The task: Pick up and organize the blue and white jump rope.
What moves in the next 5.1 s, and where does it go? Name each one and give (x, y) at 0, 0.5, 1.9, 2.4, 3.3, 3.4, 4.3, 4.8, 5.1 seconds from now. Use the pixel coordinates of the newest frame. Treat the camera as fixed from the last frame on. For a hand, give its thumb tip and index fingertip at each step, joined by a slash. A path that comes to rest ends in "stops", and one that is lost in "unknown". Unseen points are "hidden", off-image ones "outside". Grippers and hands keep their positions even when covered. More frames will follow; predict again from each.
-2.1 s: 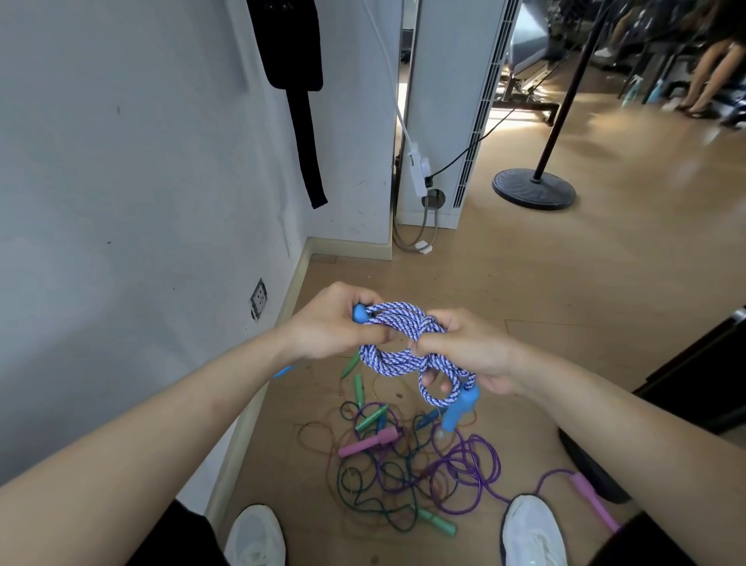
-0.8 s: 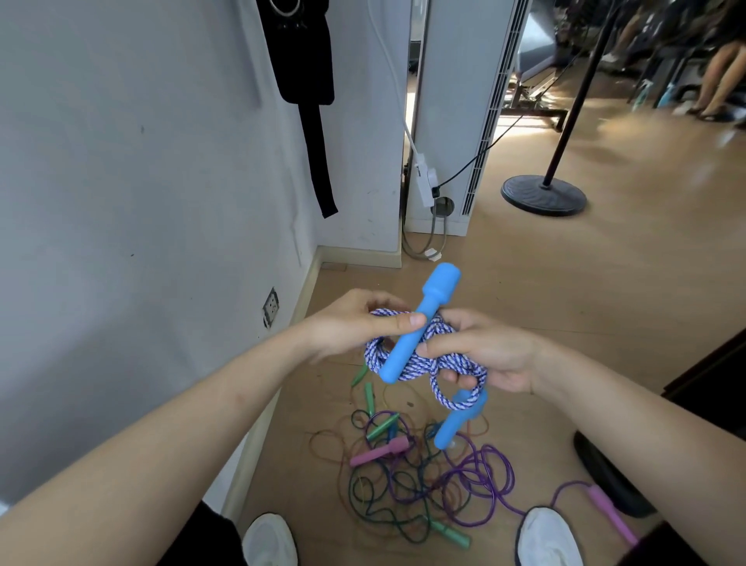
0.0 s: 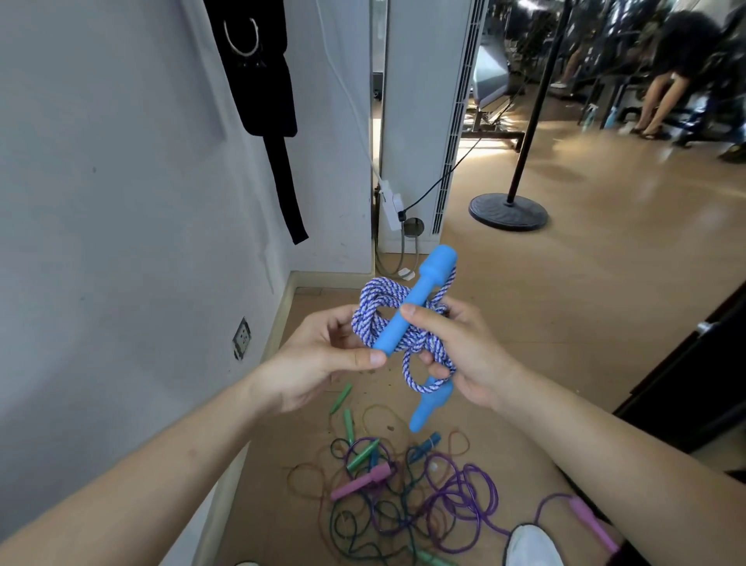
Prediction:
blue and white jump rope: (408, 329) (414, 327) (407, 323) (422, 309) (405, 296) (404, 297) (415, 285) (433, 282) (404, 298)
left hand: (383, 363)/(392, 323) (389, 322)/(392, 316) (380, 319)/(380, 301) (363, 317)/(354, 313) (380, 358)/(361, 346) (383, 347)/(365, 340) (397, 359)/(385, 331) (399, 393)/(387, 365) (387, 338)/(378, 321)
right hand: (401, 309)/(407, 315) (407, 299)/(415, 313) (398, 300)/(391, 303) (418, 286)/(417, 276) (393, 313)/(410, 255) (396, 320)/(409, 257) (410, 292)/(425, 251) (429, 277)/(442, 254) (397, 312)/(405, 275)

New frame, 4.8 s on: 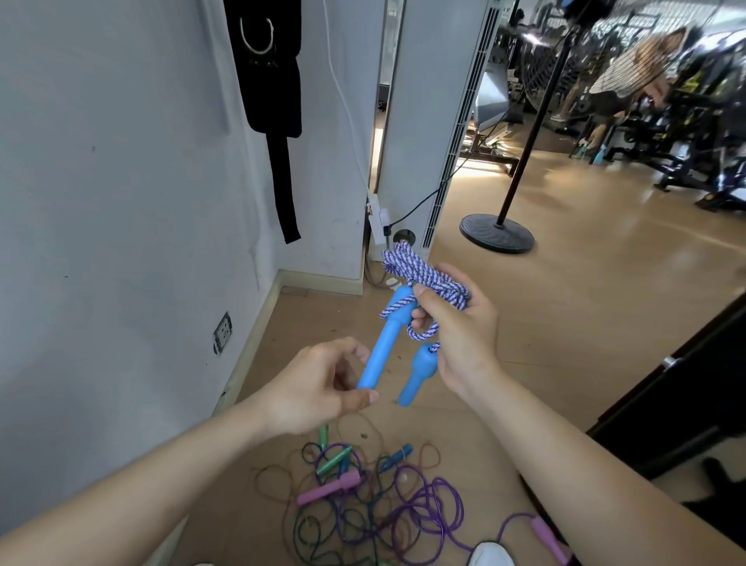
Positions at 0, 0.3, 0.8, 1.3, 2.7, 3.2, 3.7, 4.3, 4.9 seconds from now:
blue and white jump rope: (422, 294) (393, 307) (398, 313) (371, 324) (390, 335) (395, 334) (402, 327) (390, 330) (336, 307)
left hand: (379, 400)/(369, 371) (372, 345)/(365, 328) (376, 406)/(400, 340) (359, 305)/(366, 312) (367, 353)/(373, 340) (371, 340)/(383, 342) (383, 330)/(361, 384) (378, 336)/(388, 309) (344, 266)/(337, 251)
right hand: (419, 289)/(434, 268) (385, 321)/(395, 285) (395, 315)/(404, 292) (366, 349)/(375, 304) (403, 303)/(375, 289) (391, 288)/(379, 295) (410, 269)/(421, 291) (391, 316)/(373, 298) (349, 285)/(337, 266)

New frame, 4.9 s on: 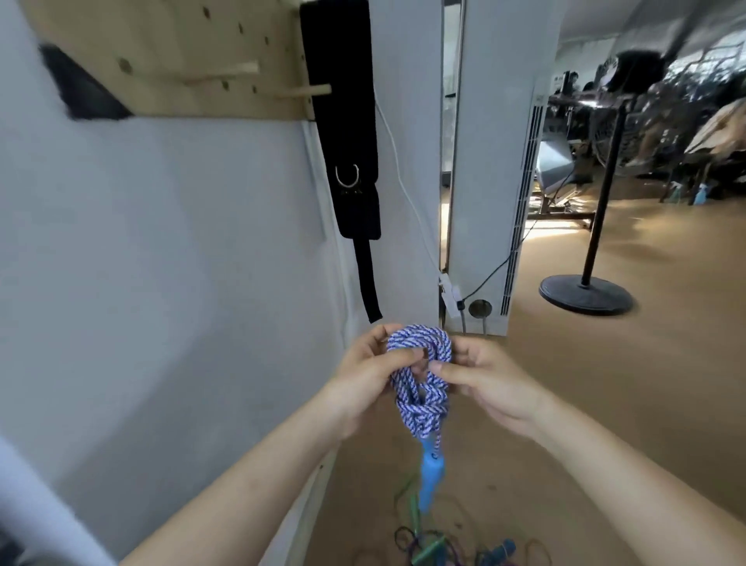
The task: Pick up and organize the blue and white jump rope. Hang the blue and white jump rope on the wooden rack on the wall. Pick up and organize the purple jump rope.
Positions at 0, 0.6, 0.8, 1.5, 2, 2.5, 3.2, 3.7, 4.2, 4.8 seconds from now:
blue and white jump rope: (421, 387) (322, 171) (287, 126) (248, 122) (299, 266) stops
purple jump rope with pink handles: (472, 559) (472, 559) (472, 559) (472, 559) (472, 559) (472, 559) (472, 559) (475, 495) (476, 499) outside
left hand: (426, 356)/(419, 342) (305, 111)/(313, 116) (271, 57)/(271, 61) (229, 50)/(218, 52) (217, 146)/(214, 131) (380, 385)/(385, 379) outside outside outside/(445, 565) (460, 459)/(466, 466)
right hand: (431, 369)/(419, 353) (325, 141)/(320, 131) (290, 95)/(292, 89) (254, 92)/(256, 87) (312, 145)/(310, 140) (416, 355)/(408, 343) outside outside outside/(480, 561) (492, 395)/(487, 412)

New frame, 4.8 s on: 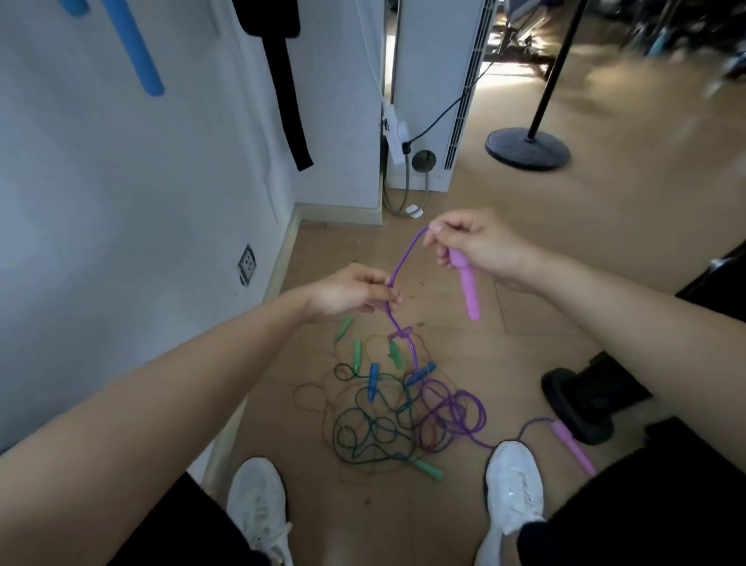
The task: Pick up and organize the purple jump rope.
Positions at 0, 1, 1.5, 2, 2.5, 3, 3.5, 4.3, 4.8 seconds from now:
purple jump rope with pink handles: (441, 397) (390, 336) (396, 299) (412, 300) (402, 284) (402, 288) (419, 212) (472, 225) (415, 261)
left hand: (395, 297)/(401, 303) (345, 268)/(346, 278) (298, 270)/(296, 273) (331, 256)/(325, 262) (370, 240)/(361, 250) (372, 248)/(366, 255) (359, 265)/(356, 262) (286, 249)/(281, 255) (375, 252)/(369, 258)
right hand: (434, 228)/(427, 246) (454, 171)/(449, 193) (521, 177)/(509, 171) (475, 194)/(457, 197) (401, 254)/(385, 271) (391, 258)/(380, 278) (459, 166)/(458, 178) (503, 193)/(492, 186) (428, 241)/(414, 248)

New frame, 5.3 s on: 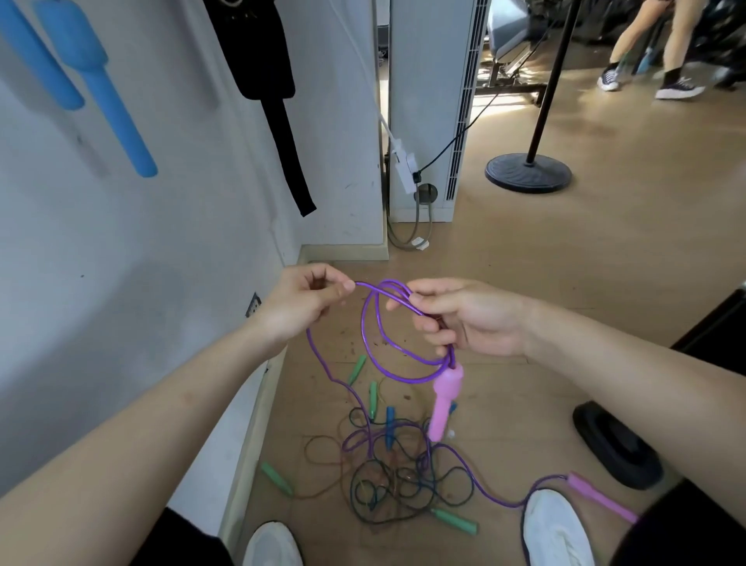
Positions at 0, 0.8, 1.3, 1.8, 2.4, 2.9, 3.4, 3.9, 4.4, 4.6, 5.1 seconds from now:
purple jump rope with pink handles: (408, 333) (487, 235) (475, 252) (437, 285) (380, 337) (397, 282) (464, 236) (463, 253) (409, 317) (400, 331) (396, 321)
left hand: (352, 284)/(351, 290) (327, 338)/(316, 354) (317, 310)/(310, 317) (380, 322)/(376, 341) (359, 281)/(359, 301) (348, 314)/(346, 313) (292, 326)/(289, 339) (315, 280)/(313, 292) (372, 283)/(360, 299) (371, 274)/(359, 294) (369, 295)/(349, 314)
right hand: (410, 306)/(387, 313) (535, 185)/(534, 197) (511, 217)/(503, 218) (441, 253)/(433, 265) (381, 298)/(375, 316) (421, 232)/(419, 244) (502, 206)/(504, 207) (475, 215)/(470, 219) (404, 284)/(397, 294) (392, 302)/(382, 311) (396, 273)/(401, 289)

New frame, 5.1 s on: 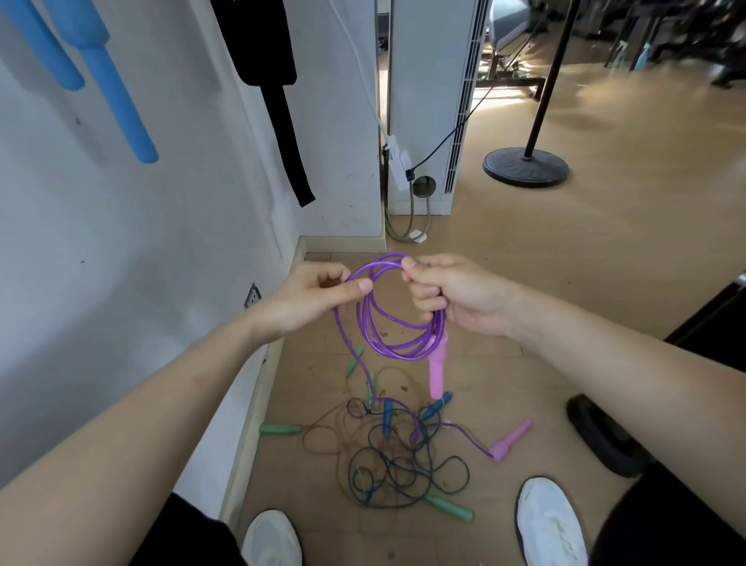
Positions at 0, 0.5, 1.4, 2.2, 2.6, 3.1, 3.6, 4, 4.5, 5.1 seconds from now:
purple jump rope with pink handles: (400, 310) (482, 229) (445, 265) (399, 335) (391, 339) (441, 228) (515, 212) (463, 248) (401, 327) (414, 307)
left hand: (374, 284)/(353, 303) (330, 333)/(323, 340) (375, 320)/(369, 320) (394, 323)/(398, 267) (385, 318)/(382, 317) (326, 305)/(344, 306) (285, 287)/(290, 291) (366, 310)/(366, 314) (371, 265)/(363, 273) (340, 285)/(343, 287)
right hand: (401, 263)/(406, 278) (515, 193)/(516, 203) (447, 235)/(437, 245) (385, 305)/(385, 326) (400, 317)/(401, 332) (473, 196)/(470, 207) (550, 188)/(545, 192) (473, 217)/(464, 230) (397, 296)/(397, 314) (412, 278)/(414, 294)

